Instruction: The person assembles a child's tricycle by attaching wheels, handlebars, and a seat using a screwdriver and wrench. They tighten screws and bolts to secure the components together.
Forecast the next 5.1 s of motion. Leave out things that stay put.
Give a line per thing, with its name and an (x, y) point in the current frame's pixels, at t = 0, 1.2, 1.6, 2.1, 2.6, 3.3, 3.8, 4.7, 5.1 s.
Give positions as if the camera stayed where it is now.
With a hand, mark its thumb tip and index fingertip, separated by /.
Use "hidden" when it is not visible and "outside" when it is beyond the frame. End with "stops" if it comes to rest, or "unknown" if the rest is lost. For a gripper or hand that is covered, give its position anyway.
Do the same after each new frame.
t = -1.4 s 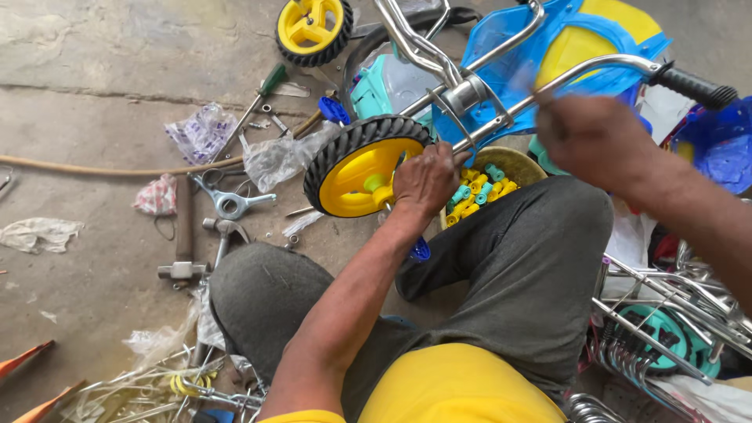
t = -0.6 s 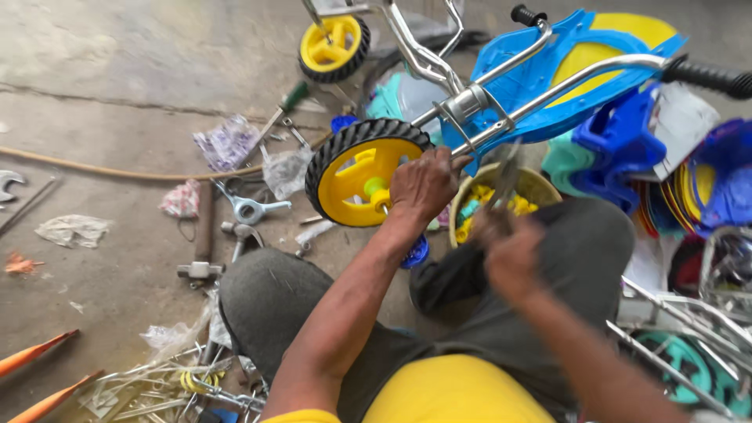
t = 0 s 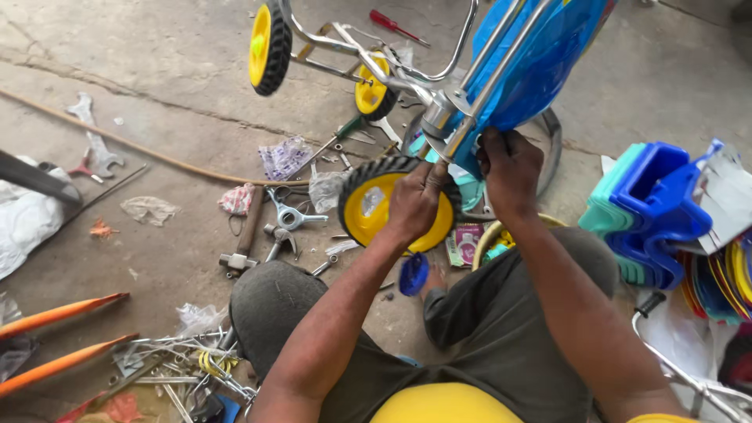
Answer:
blue and yellow tricycle: (447, 108) (404, 52) (498, 74) (516, 235) (503, 267) (517, 263) (532, 235) (535, 201) (534, 194)
left hand: (443, 165)/(441, 178) (445, 88)/(472, 117) (557, 124)/(544, 145) (540, 308)/(516, 299) (529, 342)/(504, 325) (550, 336)/(523, 320) (564, 307)/(539, 290) (565, 268)/(539, 256) (562, 260)/(539, 245)
right hand: (491, 129)/(480, 145) (464, 31)/(457, 37) (586, 76)/(575, 73) (572, 281)/(576, 270) (562, 319)/(565, 303) (579, 312)/(583, 297) (605, 282)/(600, 270) (604, 240)/(596, 231) (605, 227)/(591, 225)

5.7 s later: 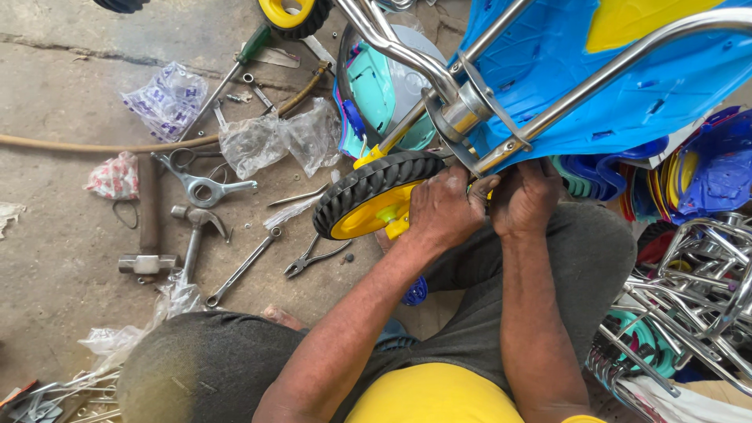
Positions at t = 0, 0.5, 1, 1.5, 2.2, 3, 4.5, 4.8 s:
blue and yellow tricycle: (465, 112) (471, 110) (350, 39) (109, 69) (71, 88) outside outside outside
claw hammer with metal handle: (193, 244) (193, 244) (193, 244) (193, 244) hidden hidden (219, 232) (228, 223)
left hand: (495, 178)/(468, 173) (499, 176)/(476, 170) (368, 121)/(360, 114) outside/(2, 94) outside outside (48, 62)/(3, 10) (57, 53)/(24, 13)
right hand: (524, 149)/(523, 137) (523, 152)/(529, 134) (420, 111)/(411, 101) (332, 117)/(328, 106) (151, 281)/(120, 268) (247, 204)/(260, 162) (220, 177)/(213, 97) (244, 158)/(244, 87)

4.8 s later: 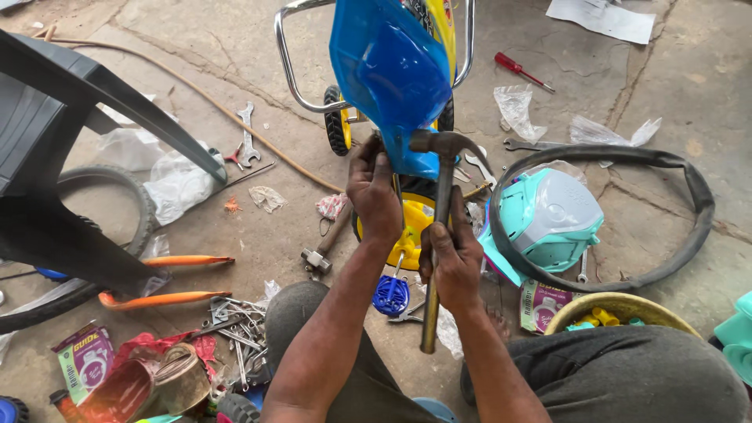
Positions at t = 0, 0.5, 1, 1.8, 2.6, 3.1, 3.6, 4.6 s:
blue and yellow tricycle: (394, 108) (393, 110) (376, 111) (348, 180) (339, 194) stops
claw hammer with metal handle: (439, 223) (434, 227) (429, 226) (411, 300) (372, 305) stops
left hand: (381, 154)/(379, 137) (374, 155)/(377, 137) (371, 151)/(366, 134) (352, 178)/(345, 179) (367, 217)/(342, 216) (483, 214)/(482, 215) unknown
right hand: (437, 229)/(455, 192) (433, 224)/(457, 185) (422, 229)/(452, 193) (401, 295)/(409, 264) (375, 337)/(368, 329) (476, 219)/(481, 210) (648, 345)/(652, 340) (556, 412)/(558, 407)

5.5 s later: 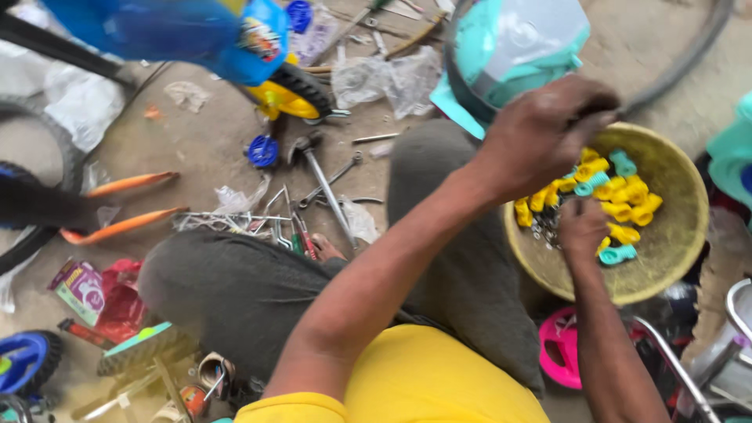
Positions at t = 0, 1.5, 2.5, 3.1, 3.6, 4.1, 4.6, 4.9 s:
blue and yellow tricycle: (211, 41) (278, 6) outside outside outside outside outside outside
left hand: (599, 120)/(604, 102) (251, 32)/(265, 45) (305, 47)/(315, 43) (338, 60)/(343, 54) (322, 56)/(319, 55) (318, 49)/(330, 55) (310, 41)/(317, 38) (305, 38)/(311, 40)
right hand: (565, 196)/(573, 197) (339, 116)/(342, 106) (362, 108)/(365, 98) (372, 93)/(377, 83) (363, 88)/(366, 76) (365, 83)/(370, 72) (370, 77)/(373, 63) (371, 79)/(377, 66)

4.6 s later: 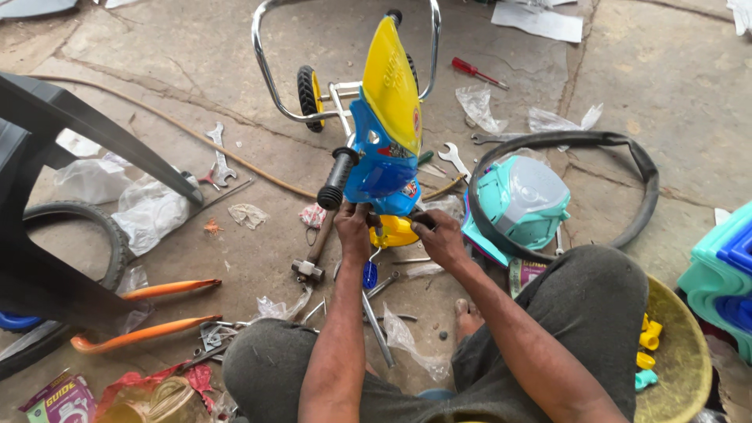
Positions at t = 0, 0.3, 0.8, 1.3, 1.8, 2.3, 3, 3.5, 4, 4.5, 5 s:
blue and yellow tricycle: (382, 159) (378, 156) (316, 203) (316, 203) (316, 203) (316, 203) (316, 203) (351, 177) (357, 178) (348, 179) (344, 179)
red screwdriver: (476, 72) (476, 72) (476, 72) (476, 72) (483, 94) (488, 111) (566, 178) (454, 349) (433, 229) (424, 234) (414, 241)
left hand: (367, 193)/(370, 192) (365, 191)/(368, 192) (405, 222)/(397, 223) (454, 222)/(450, 218) (445, 254)/(442, 245) (451, 259)/(446, 249) (475, 280)/(472, 273) (369, 216)/(339, 210) (368, 212)/(358, 213) (360, 208)/(341, 205) (353, 209)/(344, 209)
right hand: (409, 220)/(410, 211) (410, 221)/(413, 213) (471, 261)/(468, 243) (507, 164)/(509, 162) (487, 126)/(492, 116) (489, 118)/(494, 113) (621, 160)/(613, 170) (460, 397)/(448, 362) (454, 251)/(440, 226) (446, 252)/(431, 237) (433, 269)/(425, 240)

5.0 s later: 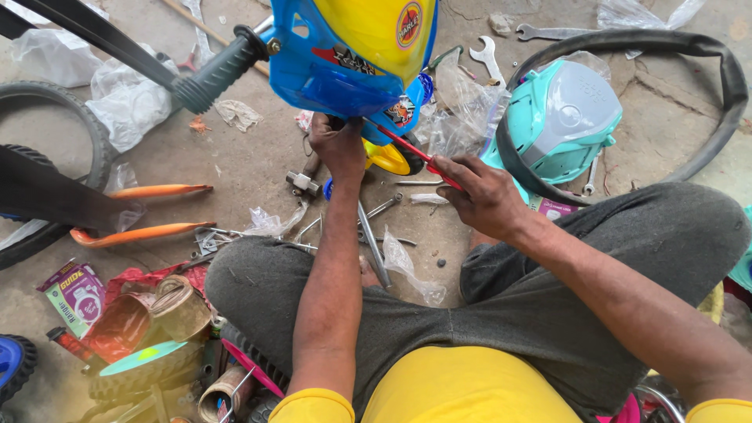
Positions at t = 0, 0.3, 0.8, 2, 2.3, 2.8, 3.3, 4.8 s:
blue and yellow tricycle: (350, 68) (350, 66) (351, 60) (344, 54) (340, 49) (339, 47) (327, 86) (247, 109)
red screwdriver: (425, 159) (427, 157) (419, 173) (401, 179) (393, 194) (406, 212) stops
left hand: (359, 109)/(347, 109) (356, 109)/(343, 103) (348, 111)/(332, 111) (340, 104)/(331, 101) (325, 96)/(311, 84) (314, 113)/(296, 113) (352, 142)/(322, 127) (219, 164)/(205, 142)
right hand: (443, 191)/(439, 157) (442, 170)/(446, 156) (425, 181)/(416, 177) (423, 167)/(403, 167) (406, 198)/(394, 180) (377, 117)/(377, 88) (341, 148)/(345, 155) (257, 195)/(256, 192)

